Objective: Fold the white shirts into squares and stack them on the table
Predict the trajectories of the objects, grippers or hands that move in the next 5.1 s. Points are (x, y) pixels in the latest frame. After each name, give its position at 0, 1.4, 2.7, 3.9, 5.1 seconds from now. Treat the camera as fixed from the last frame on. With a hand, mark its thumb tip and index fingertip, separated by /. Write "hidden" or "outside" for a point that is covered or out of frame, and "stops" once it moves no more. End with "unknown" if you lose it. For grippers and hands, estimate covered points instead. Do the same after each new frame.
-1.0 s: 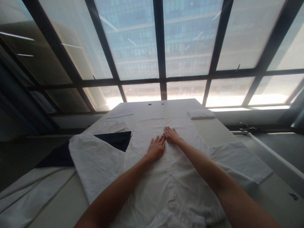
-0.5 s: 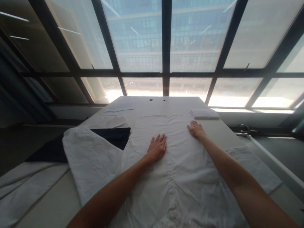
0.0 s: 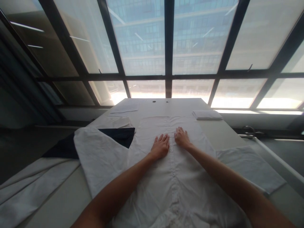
left hand: (168, 143)/(170, 136) (168, 142)/(169, 136) (161, 141)/(159, 135) (175, 152)/(175, 144) (175, 152)/(175, 143)
right hand: (176, 134)/(176, 129) (177, 156)/(178, 145) (195, 150)/(195, 142) (207, 145)/(206, 136) (252, 147)/(248, 139)

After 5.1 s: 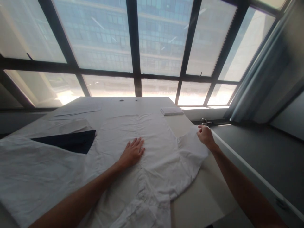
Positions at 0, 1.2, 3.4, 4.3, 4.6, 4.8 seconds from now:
right hand: (199, 132)/(197, 127) (185, 137)/(187, 138) (170, 137)/(169, 138) (172, 135)/(170, 136) stops

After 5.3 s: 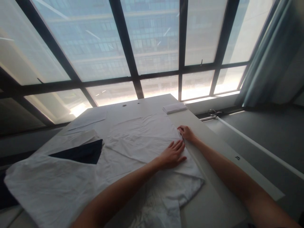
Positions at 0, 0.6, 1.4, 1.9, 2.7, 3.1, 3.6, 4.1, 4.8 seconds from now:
left hand: (186, 157)/(186, 143) (197, 182)/(203, 166) (196, 186)/(205, 170) (195, 186)/(206, 171) (199, 186)/(208, 176) (193, 169)/(190, 151) (195, 184)/(200, 163) (189, 161)/(193, 155) (192, 175)/(194, 157)
right hand: (179, 128)/(177, 129) (174, 136)/(172, 131) (174, 138)/(173, 131) (174, 135)/(172, 129) (182, 130)/(181, 126) (179, 130)/(175, 126) (177, 135)/(175, 130) (182, 128)/(179, 124) (175, 137)/(173, 131)

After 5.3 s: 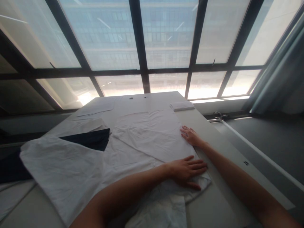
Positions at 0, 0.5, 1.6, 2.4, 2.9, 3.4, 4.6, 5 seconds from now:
left hand: (200, 188)/(210, 170) (203, 193)/(215, 182) unknown
right hand: (182, 134)/(180, 129) (183, 134)/(180, 130) (170, 146)/(169, 137) (171, 145)/(170, 137) (176, 141)/(178, 134) (171, 146)/(169, 139) stops

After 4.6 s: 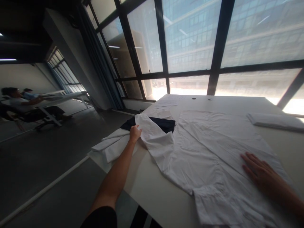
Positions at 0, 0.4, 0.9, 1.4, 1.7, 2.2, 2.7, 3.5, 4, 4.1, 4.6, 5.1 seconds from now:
white long-sleeved shirt: (210, 155) (211, 154) (212, 155) (215, 156) (214, 154) (215, 156) (216, 156) (213, 152) stops
left hand: (141, 129)/(139, 125) (148, 122)/(146, 116) (198, 144)/(205, 135) (204, 167)/(216, 167) (211, 170)/(216, 170) (211, 172)/(216, 168) (211, 174)/(216, 168) (174, 159)/(182, 143) (178, 133)/(180, 130) (178, 133)/(179, 130) stops
right hand: (244, 168)/(241, 156) (243, 166)/(240, 156) (222, 141)/(217, 138) (194, 139)/(192, 133) (180, 141)/(177, 129) (185, 149)/(179, 139) (197, 133)/(191, 132) (242, 108)/(243, 106) unknown

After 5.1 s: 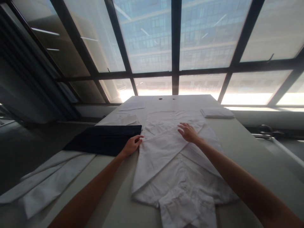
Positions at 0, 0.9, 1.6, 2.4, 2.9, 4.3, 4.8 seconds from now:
left hand: (143, 140)/(144, 138) (145, 190)/(156, 176) (167, 149)/(169, 141) (142, 148)/(145, 142) (142, 146)/(145, 144) (140, 144)/(144, 141) (151, 180)/(156, 165)

